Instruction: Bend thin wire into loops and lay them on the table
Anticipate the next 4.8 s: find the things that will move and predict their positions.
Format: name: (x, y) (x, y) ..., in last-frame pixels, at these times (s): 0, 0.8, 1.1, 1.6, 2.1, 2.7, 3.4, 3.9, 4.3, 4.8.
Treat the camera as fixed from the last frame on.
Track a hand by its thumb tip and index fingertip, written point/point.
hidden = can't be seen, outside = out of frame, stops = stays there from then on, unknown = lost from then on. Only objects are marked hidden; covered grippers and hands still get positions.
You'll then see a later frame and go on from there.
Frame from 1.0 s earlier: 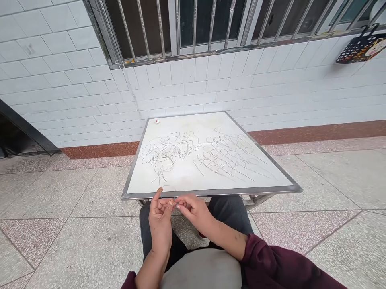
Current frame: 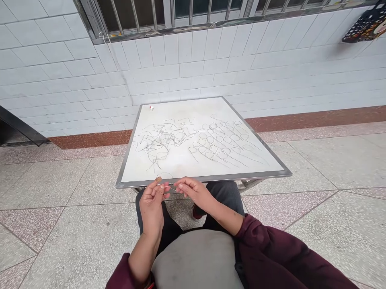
thin wire piece: (170, 182) (171, 181) (175, 178) (208, 164) stops
left hand: (163, 185)/(160, 180) (171, 186)/(167, 182) (173, 182)/(170, 179) (164, 187)/(160, 184) (159, 196)/(156, 192) (158, 197)/(155, 194) (156, 200)/(157, 198) stops
right hand: (179, 185)/(174, 187) (177, 188)/(175, 187) (180, 184)/(179, 184) (208, 167)/(206, 169) (208, 165)/(207, 166) (193, 189)/(190, 189) (159, 169)/(160, 168) (163, 166)/(163, 166) (167, 168)/(167, 167) (167, 168)/(166, 168)

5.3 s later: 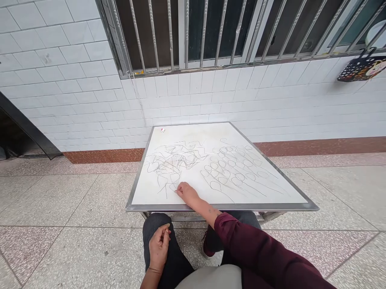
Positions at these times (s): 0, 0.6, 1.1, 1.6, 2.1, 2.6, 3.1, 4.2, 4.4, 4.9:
thin wire piece: (176, 189) (184, 178) (192, 176) (190, 179) (190, 179) (187, 196) (194, 199) (191, 210) (191, 210) (186, 210)
left hand: (168, 230)/(169, 226) (167, 232)/(169, 226) (173, 229)/(177, 222) (181, 206)/(181, 192) (177, 193)/(176, 184) (173, 193)/(176, 187) (185, 202)/(189, 200) (182, 211)/(181, 198) (185, 215)/(180, 196) (189, 215)/(168, 192)
right hand: (177, 191)/(178, 190) (185, 180)/(184, 180) (197, 179)/(193, 177) (196, 183)/(194, 180) (198, 181)/(195, 181) (196, 200)/(192, 198) (203, 200)/(197, 198) (201, 213)/(198, 211) (200, 213)/(198, 212) (196, 216)/(190, 218)

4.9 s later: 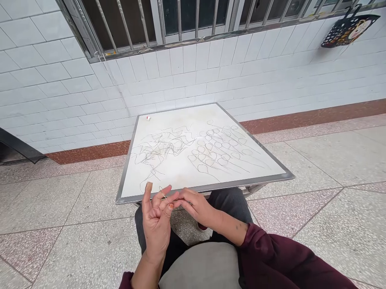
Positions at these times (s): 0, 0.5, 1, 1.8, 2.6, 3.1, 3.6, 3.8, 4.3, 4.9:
thin wire piece: (168, 198) hidden hidden hidden hidden (184, 198) (183, 203) (181, 203) stops
left hand: (170, 203)/(148, 184) (175, 210)/(180, 199) (175, 210)/(186, 194) (173, 209)/(181, 187) (177, 206)/(190, 188) (179, 202)/(162, 182) (176, 203)/(161, 184) (173, 202)/(160, 187) (172, 204)/(159, 189) (170, 207)/(158, 191)
right hand: (179, 202)/(174, 204) (176, 207)/(176, 202) (182, 205)/(178, 195) (178, 202)/(177, 202) (182, 195)/(183, 198) (186, 190)/(187, 195) (186, 190)/(187, 195) (185, 192)/(186, 196) (182, 194)/(182, 196) (180, 200)/(180, 201)

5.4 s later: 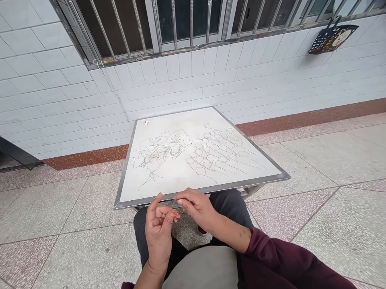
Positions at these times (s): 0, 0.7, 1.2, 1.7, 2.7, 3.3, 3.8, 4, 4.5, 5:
thin wire piece: (178, 207) (175, 209) (171, 210) (167, 208) (178, 192) (183, 174) stops
left hand: (171, 211)/(160, 195) (170, 210)/(159, 194) (165, 210)/(152, 196) (162, 211)/(146, 198) (172, 188)/(163, 182) (180, 173)/(174, 170) (181, 203)/(183, 201) (166, 209)/(168, 206) (161, 220)/(166, 217) (162, 222)/(169, 219)
right hand: (180, 200)/(174, 200) (172, 204)/(170, 206) (175, 199)/(170, 199) (173, 199)/(170, 202) (183, 196)/(180, 197) (189, 178)/(187, 178) (189, 175)/(188, 176) (189, 177)/(187, 176) (178, 195)/(175, 196) (160, 181)/(158, 180)

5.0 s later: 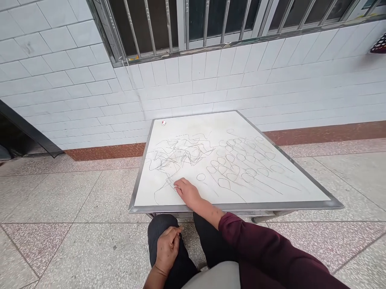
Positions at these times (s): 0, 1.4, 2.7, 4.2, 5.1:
thin wire piece: (174, 185) (185, 187) (188, 182) (178, 186) (179, 224)
left hand: (178, 234)/(186, 232) (185, 194)/(180, 182) (182, 193)/(179, 182) (172, 190)/(170, 184) (169, 228)/(162, 209)
right hand: (178, 188)/(175, 186) (191, 189)/(186, 187) (193, 180)/(189, 180) (188, 189)/(183, 187) (195, 228)/(183, 226)

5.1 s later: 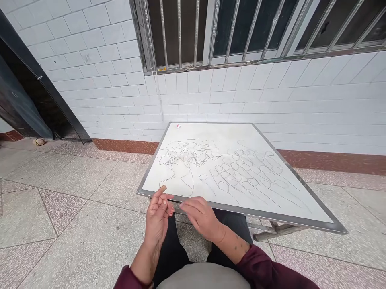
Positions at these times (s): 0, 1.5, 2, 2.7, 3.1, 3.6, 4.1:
thin wire piece: (176, 202) (177, 207) hidden hidden hidden (184, 209) (182, 209)
left hand: (167, 199)/(164, 187) (175, 214)/(168, 197) (176, 218)/(185, 204) (177, 219)/(188, 201) (178, 221)/(196, 204) (181, 212)/(185, 196) (179, 209)/(181, 192)
right hand: (188, 208)/(178, 203) (180, 216)/(177, 222) (182, 217)/(178, 219) (183, 213)/(180, 215) (185, 212)/(184, 216) (186, 207)/(186, 213) (185, 208)/(184, 212)

